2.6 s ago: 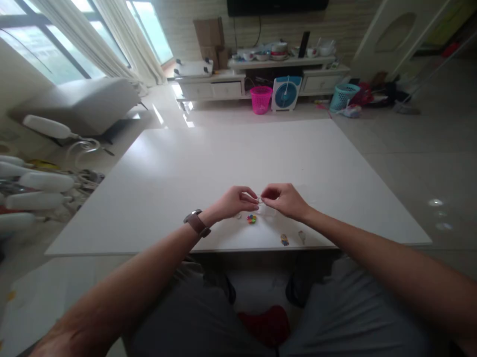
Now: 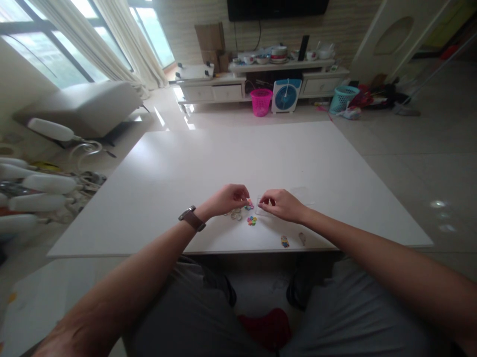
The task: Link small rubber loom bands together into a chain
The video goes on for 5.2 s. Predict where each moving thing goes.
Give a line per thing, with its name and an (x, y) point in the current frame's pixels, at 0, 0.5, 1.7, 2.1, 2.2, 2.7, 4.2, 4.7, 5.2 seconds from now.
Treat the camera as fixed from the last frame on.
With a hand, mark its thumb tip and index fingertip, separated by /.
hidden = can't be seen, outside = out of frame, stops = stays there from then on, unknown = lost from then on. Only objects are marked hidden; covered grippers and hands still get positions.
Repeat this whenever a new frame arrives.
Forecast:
left hand: (250, 204)/(248, 202) (249, 198)/(248, 196) (232, 196)/(233, 197) (230, 206)/(232, 205) (229, 207)/(233, 206) (229, 207)/(233, 208) (232, 203)/(234, 204) (237, 203)/(240, 202) (242, 201)/(243, 202)
right hand: (260, 206)/(261, 207) (267, 200)/(267, 203) (277, 202)/(274, 203) (276, 202)/(274, 202) (276, 202)/(274, 203) (276, 202)/(274, 204) (275, 203)/(274, 205) (275, 203)/(274, 205) (266, 204)/(268, 206)

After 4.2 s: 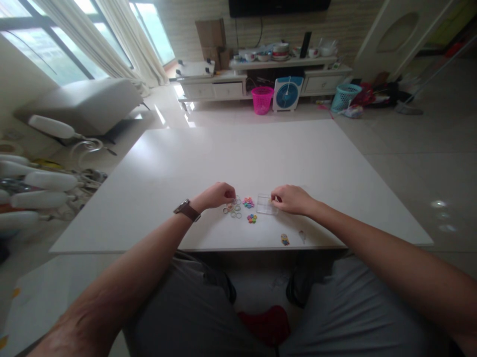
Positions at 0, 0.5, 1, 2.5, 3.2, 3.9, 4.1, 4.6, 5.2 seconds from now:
small rubber band: hidden (239, 201) (244, 200) (259, 205) (259, 202) (259, 198) (260, 195) (268, 190) (272, 201)
left hand: (232, 201)/(234, 202) (237, 201)/(241, 200) (242, 200)/(243, 200) (263, 211)/(259, 211) (259, 205)/(257, 206) (256, 198)/(256, 201) (257, 195)/(256, 197) (261, 193)/(260, 194) (255, 195)/(257, 193)
right hand: (275, 201)/(274, 204) (275, 201)/(274, 204) (266, 202)/(268, 204) (263, 209)/(261, 211) (263, 205)/(262, 206) (262, 201)/(263, 203) (263, 198)/(263, 200) (270, 191)/(271, 193) (273, 200)/(273, 201)

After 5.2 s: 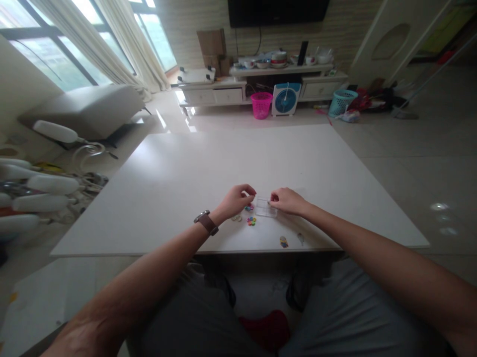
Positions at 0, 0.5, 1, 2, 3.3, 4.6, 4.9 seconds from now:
left hand: (253, 198)/(255, 197) (254, 198)/(255, 196) (235, 196)/(238, 196) (235, 211)/(237, 213) (251, 203)/(251, 203) (251, 202)/(254, 197) (258, 203)/(257, 199)
right hand: (272, 203)/(272, 205) (273, 201)/(273, 203) (276, 199)/(274, 199) (274, 199)/(274, 200) (257, 207)/(259, 211) (259, 201)/(262, 206) (261, 200)/(262, 203)

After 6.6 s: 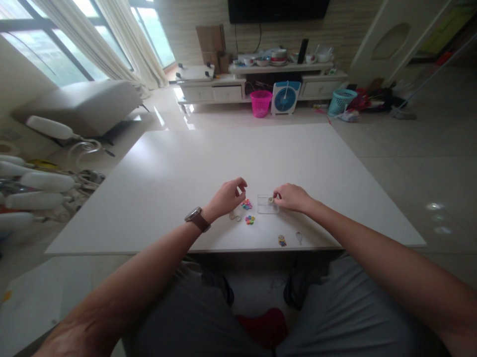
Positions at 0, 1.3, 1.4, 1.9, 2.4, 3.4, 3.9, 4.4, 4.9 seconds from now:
small rubber band: hidden hidden hidden hidden hidden hidden (232, 196) (249, 199) (257, 202)
left hand: (243, 194)/(247, 190) (240, 195)/(245, 190) (241, 194)/(245, 190) (232, 186)/(234, 185) (231, 198)/(231, 197) (231, 200)/(230, 202) (232, 196)/(234, 196) (251, 199)/(247, 200) (259, 202)/(256, 204)
right hand: (276, 199)/(275, 200) (276, 200)/(272, 200) (277, 201)/(271, 201) (277, 201)/(272, 203) (275, 199)/(272, 201) (275, 199)/(272, 202) (275, 199)/(271, 201) (259, 202)/(259, 202) (257, 203)/(257, 206)

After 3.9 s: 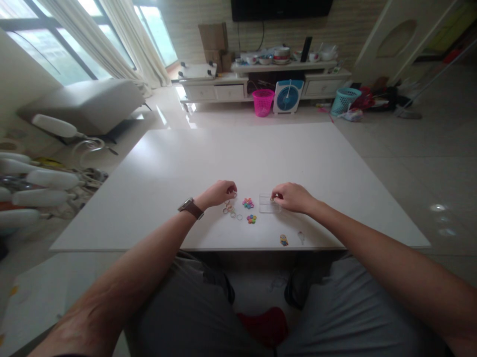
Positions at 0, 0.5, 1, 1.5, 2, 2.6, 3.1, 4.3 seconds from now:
small rubber band: (234, 194) (251, 198) (259, 201) (260, 199) (271, 191) (274, 198) hidden hidden
left hand: (234, 195)/(235, 195) (253, 198)/(249, 198) (261, 201)/(258, 203) (263, 201)/(260, 204) (259, 197)/(258, 195) (256, 197)/(256, 194) (255, 197)/(255, 194) (238, 190)/(241, 190)
right hand: (277, 199)/(273, 200) (261, 201)/(261, 201) (258, 201)/(259, 205) (260, 199)/(262, 202) (271, 191)/(274, 193) (275, 197)/(278, 196) (279, 196)/(278, 196) (282, 194)/(280, 194)

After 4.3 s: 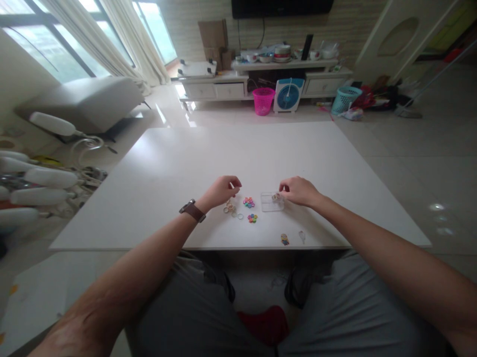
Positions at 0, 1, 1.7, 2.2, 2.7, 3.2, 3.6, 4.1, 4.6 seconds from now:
small rubber band: hidden hidden (242, 203) (250, 201) (260, 199) (260, 199) (262, 198) (267, 196) (267, 200)
left hand: (239, 189)/(241, 189) (230, 208)/(232, 208) (240, 204)/(241, 206) (251, 203)/(249, 201) (264, 203)/(259, 199) (262, 203)/(259, 198) (264, 201)/(259, 199) (257, 209)/(262, 207) (260, 215)/(265, 212)
right hand: (283, 193)/(281, 193) (280, 194)/(281, 193) (280, 192)/(279, 191) (280, 196)/(279, 197) (261, 201)/(261, 201) (258, 202)/(260, 201) (260, 199)/(262, 198) (268, 195)/(269, 195) (268, 199)/(267, 200)

